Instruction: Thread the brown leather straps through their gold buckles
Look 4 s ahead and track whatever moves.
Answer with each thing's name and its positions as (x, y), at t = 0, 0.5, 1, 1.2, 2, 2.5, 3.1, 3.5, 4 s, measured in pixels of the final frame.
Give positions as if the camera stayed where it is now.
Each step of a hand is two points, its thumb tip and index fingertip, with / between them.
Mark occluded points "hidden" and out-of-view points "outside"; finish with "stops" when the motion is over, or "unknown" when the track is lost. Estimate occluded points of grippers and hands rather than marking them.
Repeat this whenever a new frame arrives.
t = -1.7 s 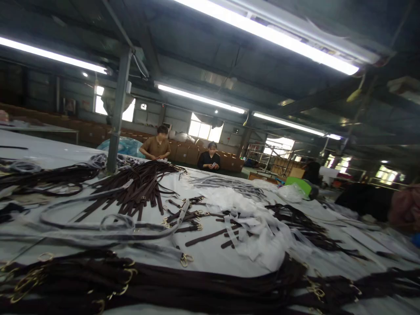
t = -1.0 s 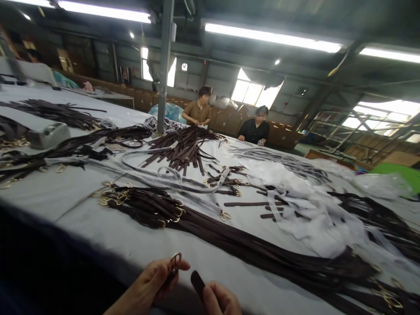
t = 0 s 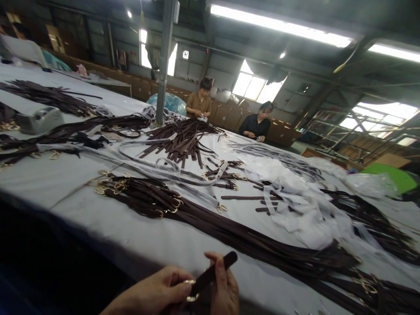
long brown leather strap: (211, 274) (216, 274) (215, 273) (216, 271) (203, 257) (175, 285) (200, 289) (185, 293) (191, 299)
gold buckle with short brown strap: (191, 292) (191, 294) (192, 290) (192, 291) (193, 291) (192, 299) (185, 283) (179, 291) (178, 293)
left hand: (198, 288)/(197, 300) (197, 285)/(187, 304) (197, 280)/(190, 301) (198, 279)/(187, 299) (199, 306)/(199, 292) (180, 294)/(183, 296) (177, 286)/(184, 279) (176, 302)/(186, 289) outside/(192, 298)
right hand: (217, 257)/(204, 256) (223, 264)/(211, 260) (213, 268)/(203, 269) (209, 269)/(199, 270) (212, 277)/(190, 267) (207, 274)/(200, 270) (206, 274)/(201, 297) (189, 279)/(195, 305) (205, 278)/(197, 277)

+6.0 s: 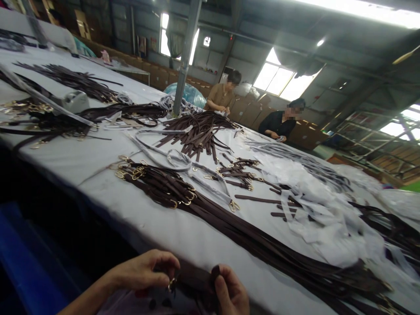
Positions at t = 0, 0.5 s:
long brown leather strap: (211, 287) (200, 280)
left hand: (164, 284)/(179, 271) (178, 282)/(184, 278)

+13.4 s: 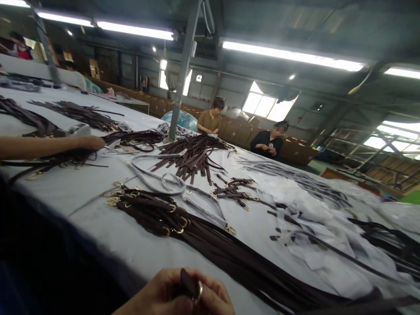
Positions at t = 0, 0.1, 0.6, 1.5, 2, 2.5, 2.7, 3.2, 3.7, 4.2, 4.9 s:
long brown leather strap: (188, 282) (190, 278) (219, 294) (244, 300) (242, 304) outside outside outside outside (265, 300) (263, 297)
gold buckle with short brown strap: (197, 292) (198, 288) outside outside outside (206, 300) (204, 289) (200, 284) (202, 298) (191, 291) (191, 301)
left hand: (191, 301)/(204, 283) (196, 297)/(206, 288) (206, 307)/outside (214, 310)/outside (218, 312)/outside (213, 311)/(208, 314) (208, 307)/(204, 300) (196, 300)/(195, 285) (198, 312)/(203, 298) (197, 299)/(198, 293) outside/(206, 306)
right hand: (201, 279)/(194, 281) (197, 272)/(196, 273) (227, 268)/(221, 266) (235, 288)/(221, 295) (231, 291)/(219, 294) outside/(207, 299) (220, 300)/(202, 306) (225, 285)/(224, 305) (209, 275)/(197, 278) (211, 292)/outside (224, 293)/(209, 293)

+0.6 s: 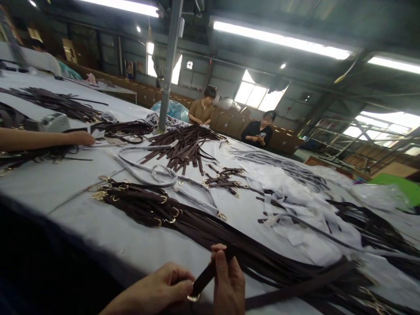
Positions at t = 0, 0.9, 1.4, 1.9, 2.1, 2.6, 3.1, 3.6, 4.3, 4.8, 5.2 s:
long brown leather strap: (209, 274) (232, 277) (231, 280) (246, 308) (234, 298) (248, 292) (250, 290) (252, 275) (250, 272) (245, 277) (246, 282)
gold buckle with short brown strap: (193, 295) (200, 296) (202, 297) (197, 281) (195, 271) (192, 267) (193, 279) (183, 274) (183, 283) (177, 272) hidden
left hand: (197, 287)/(195, 296) (205, 289)/(199, 305) (208, 290)/(195, 308) (203, 289)/(199, 292) (198, 287)/(195, 281) (188, 282)/(187, 268) (190, 291)/(194, 279) (189, 280)/(190, 275) (191, 304)/(197, 286) (188, 271)/(182, 270) (175, 270)/(164, 282)
right hand: (217, 250)/(211, 249) (224, 267)/(212, 274) (220, 270)/(210, 274) (203, 293)/(198, 279) (210, 279)/(194, 286) (215, 265)/(214, 283) (199, 258)/(188, 262) (202, 273)/(211, 301) (214, 273)/(200, 274) (183, 289)/(185, 271) (181, 293)/(182, 286)

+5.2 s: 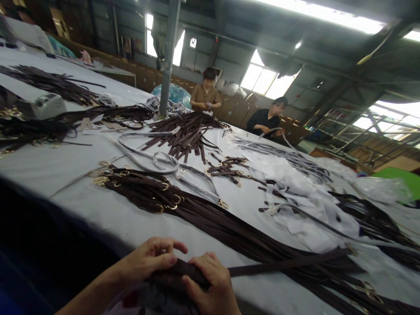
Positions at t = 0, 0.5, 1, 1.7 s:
long brown leather strap: (249, 270) (243, 287) (246, 287) (247, 294)
left hand: (178, 256)/(168, 266) (175, 262)/(174, 256) (176, 253)/(180, 250) (171, 271)/(179, 259)
right hand: (184, 276)/(185, 270) (186, 260)/(182, 255) (199, 246)/(196, 259) (183, 254)/(192, 282)

